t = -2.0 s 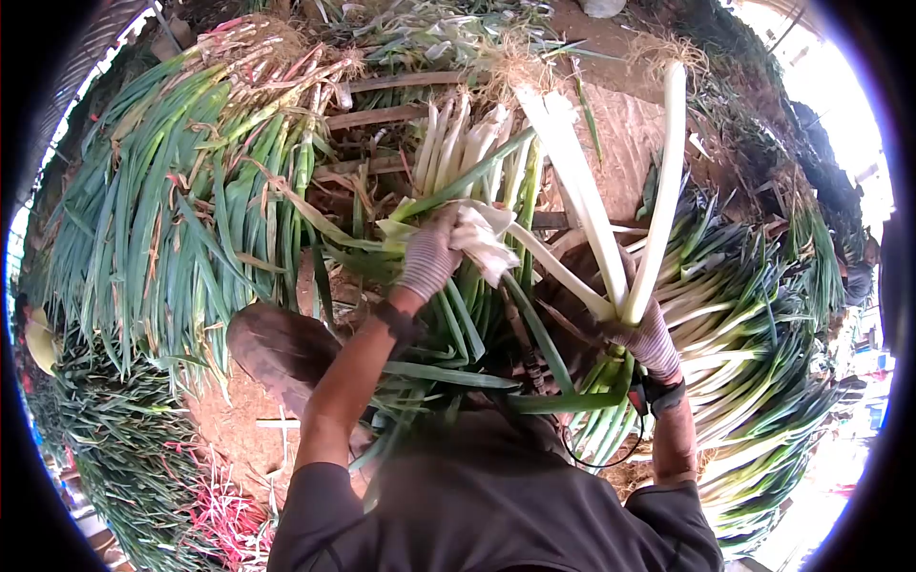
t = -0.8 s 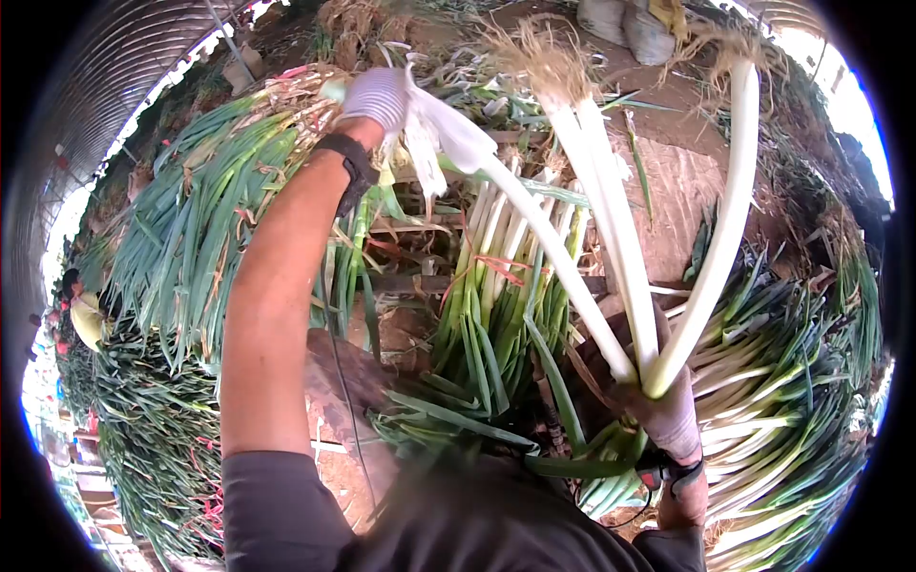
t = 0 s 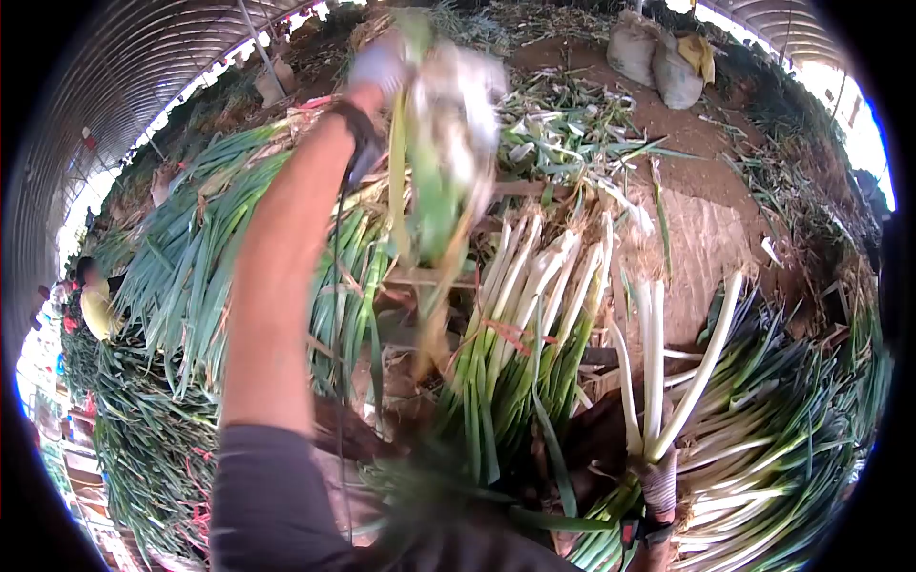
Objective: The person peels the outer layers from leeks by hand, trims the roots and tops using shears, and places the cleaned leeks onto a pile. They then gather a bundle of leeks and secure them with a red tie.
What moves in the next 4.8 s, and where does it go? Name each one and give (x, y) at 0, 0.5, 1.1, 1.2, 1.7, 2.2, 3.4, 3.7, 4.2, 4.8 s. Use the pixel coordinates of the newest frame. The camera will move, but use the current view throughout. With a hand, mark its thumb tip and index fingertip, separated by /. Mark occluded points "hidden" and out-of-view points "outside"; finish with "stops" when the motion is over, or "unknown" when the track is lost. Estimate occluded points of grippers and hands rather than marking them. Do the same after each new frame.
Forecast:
bunch of leeks: (651, 429) (645, 418) (609, 427) (612, 430) (590, 419) (584, 435) (399, 277) (436, 341) (438, 368) (494, 386)
red tie: (512, 336) (512, 336) (500, 317) (427, 279) (205, 456) hidden hidden hidden hidden hidden
left hand: (436, 89)/(413, 66) (489, 379)/(485, 375) (470, 314)/(471, 310) (415, 295)/(419, 291) (235, 477)/(239, 478) (150, 462)/(150, 452) (265, 309)/(274, 280) (417, 409)/(440, 399) (461, 430)/(468, 435) (469, 461)/(458, 451)
right hand: (631, 462)/(646, 440) (633, 453)/(646, 425) (613, 452)/(626, 433) (614, 453)/(627, 433) (603, 448)/(622, 406) (596, 446)/(611, 416) (535, 226)/(461, 181) (505, 292)/(464, 260) (466, 398)/(465, 408) (454, 425)/(461, 409)

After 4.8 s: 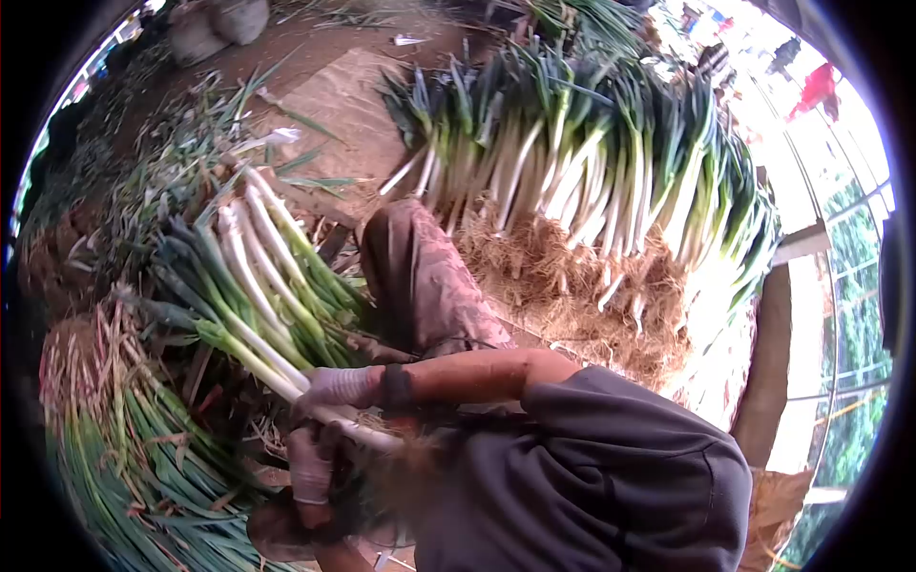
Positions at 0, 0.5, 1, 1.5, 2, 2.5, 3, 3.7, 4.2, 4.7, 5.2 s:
bunch of leeks: (265, 360) (267, 344) (710, 88) (752, 278) (770, 258) (762, 277) hidden hidden hidden hidden hidden
bunch of leeks: hidden hidden hidden hidden hidden hidden hidden (227, 360) (247, 369) (201, 363) (218, 365)
left hand: (334, 421)/(330, 425) (241, 358)/(254, 335) (582, 52)/(578, 22) (330, 187)/(326, 194) (296, 200)/(286, 210) (241, 318)/(233, 321) (274, 373)/(266, 370) (234, 372)/(217, 363) (257, 365)/(248, 369) (218, 365)/(211, 373) (237, 376)/(223, 363)
right hand: (297, 417)/(291, 402) (336, 413)/(305, 349) (688, 192)/(710, 162) (717, 302)/(736, 304) (746, 289)/(767, 281) (690, 226)/(705, 225) (307, 326)/(308, 325) (240, 339)/(249, 320) (231, 330)/(238, 315) (232, 299)/(245, 304) (196, 322)/(216, 329)

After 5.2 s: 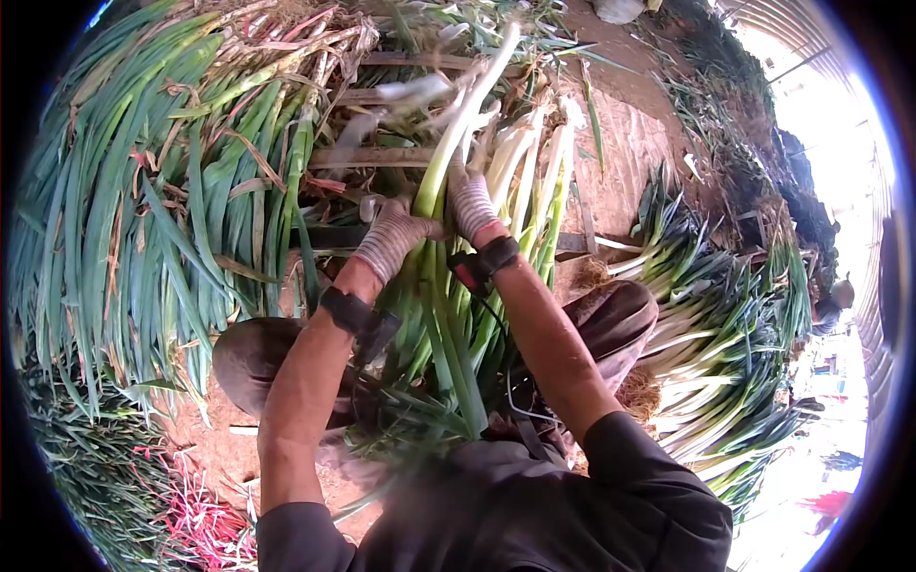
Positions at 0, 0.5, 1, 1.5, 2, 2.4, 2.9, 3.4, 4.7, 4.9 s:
bunch of leeks: (428, 200) (389, 186) (402, 203) (396, 204) (402, 211) (400, 223) (412, 230) (413, 230) (418, 223) (417, 220)
left hand: (436, 231)/(429, 204) (413, 206)/(398, 202) (417, 219)/(399, 204) (410, 211)/(397, 201) (421, 219)/(406, 210) (415, 223)/(403, 216) (429, 231)/(417, 216) (435, 236)/(412, 222) (422, 246)/(406, 232) (414, 245)/(398, 228)
right hand: (454, 150)/(444, 171) (470, 208)/(480, 210) (457, 262)/(470, 257) (430, 228)/(448, 212) (427, 249)/(432, 211) (430, 259)/(429, 233) (444, 246)/(431, 234) (422, 271)/(437, 242) (443, 267)/(438, 266) (457, 244)/(453, 242)

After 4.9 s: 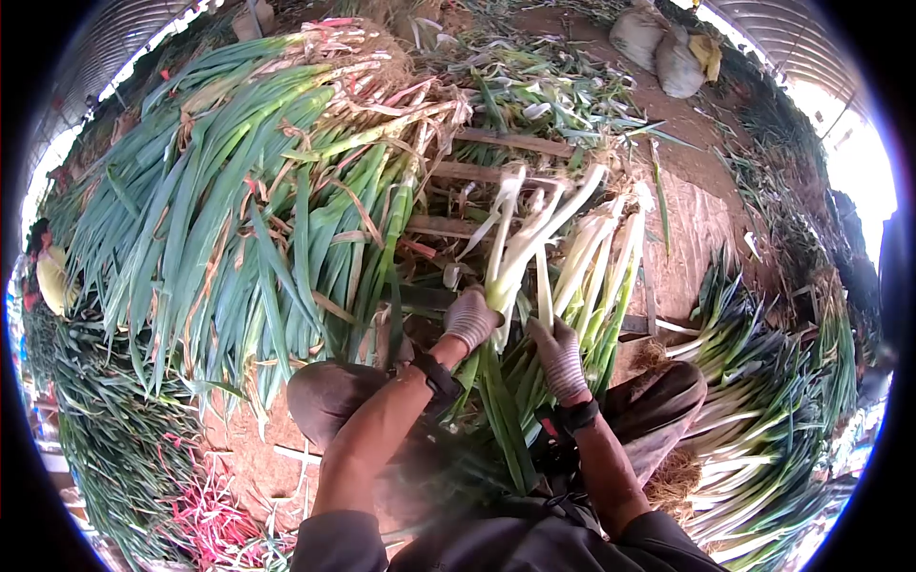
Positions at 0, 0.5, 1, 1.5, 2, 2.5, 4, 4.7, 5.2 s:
bunch of leeks: (504, 293) (492, 285) (493, 286) (471, 266) (503, 269) (498, 268) (608, 66) (697, 325) (668, 395)
left hand: (498, 314)/(484, 298) (511, 291)/(500, 287) (509, 292)/(500, 284) (492, 278)/(483, 263) (511, 287)/(503, 267) (510, 289)/(503, 273) (435, 205)/(403, 195) (564, 242)/(470, 170) (437, 178)/(439, 176)
right hand: (537, 317)/(533, 315) (534, 318)/(532, 311) (510, 343)/(512, 329) (563, 284)/(580, 287) (529, 236)/(540, 238) (530, 258)/(547, 254) (562, 66)/(563, 49) (702, 377)/(706, 310) (664, 435)/(676, 389)

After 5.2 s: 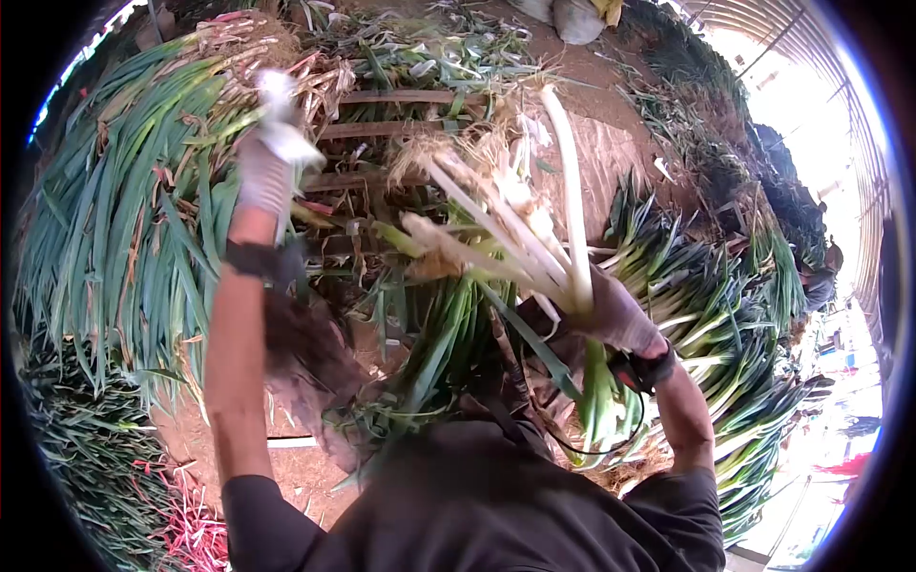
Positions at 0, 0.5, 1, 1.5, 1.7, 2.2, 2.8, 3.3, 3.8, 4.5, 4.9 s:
bunch of leeks: (561, 279) (534, 280) (534, 288) (585, 258) (583, 267) (566, 274) (544, 257) (521, 268) (514, 273) (632, 231) (611, 208)
handful of leek peelings: (283, 126) (443, 270) (429, 272) (406, 182) (446, 217) (353, 144) (508, 177) (471, 183) (381, 137) (406, 155) outside
left hand: (297, 117)/(302, 118) (491, 251)/(486, 207) (441, 217)/(435, 198) (375, 151)/(393, 157) (438, 185)/(450, 186) (325, 126)/(316, 131) (526, 201)/(514, 178) (489, 192)/(488, 190) (388, 128)/(391, 132) (402, 108)/(405, 89) (518, 132)/(539, 86)
right hand: (569, 320)/(568, 272) (539, 328)/(535, 281) (539, 338)/(534, 297) (577, 300)/(581, 268) (571, 312)/(574, 279) (563, 319)/(564, 281) (532, 295)/(550, 255) (514, 304)/(537, 258) (516, 312)/(533, 256) (616, 262)/(627, 231) (600, 248)/(606, 226)

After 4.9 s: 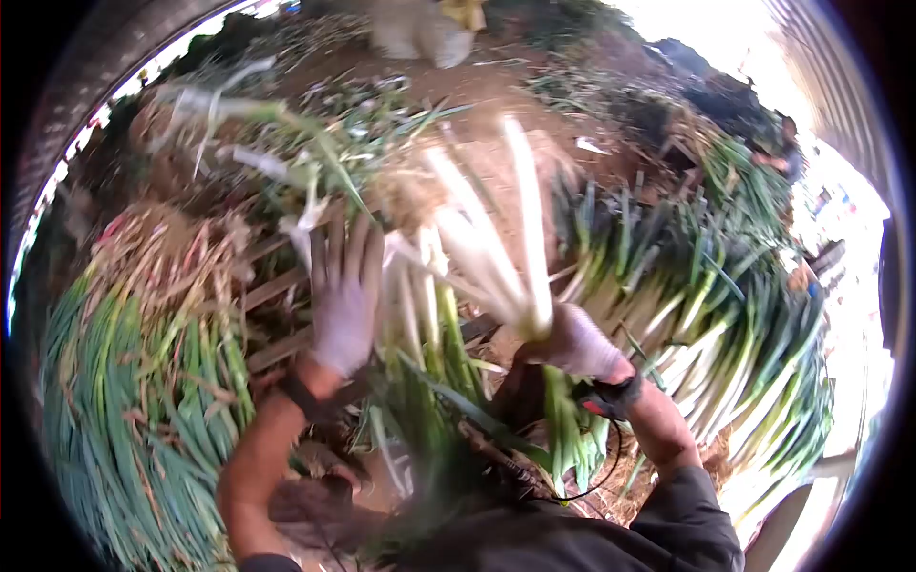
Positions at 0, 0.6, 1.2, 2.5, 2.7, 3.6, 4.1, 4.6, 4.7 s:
bunch of leeks: (522, 300) (453, 407) (289, 206) (372, 385) (371, 382) (382, 373) (387, 369) (505, 404) (580, 377)
left hand: (381, 281)/(369, 226) (394, 356)/(408, 334) (285, 314)/(275, 306) (335, 339)/(306, 325) (332, 335)/(320, 332) (304, 314)/(303, 310) (220, 342)/(223, 341) (376, 318)/(404, 318) (452, 271)/(469, 268)
right hand: (525, 355)/(526, 321) (483, 448)/(449, 401) (405, 217)/(412, 160) (426, 461)/(428, 443) (426, 457)/(427, 438) (447, 458)/(444, 436) (456, 458)/(450, 418) (545, 459)/(543, 413) (614, 434)/(624, 397)

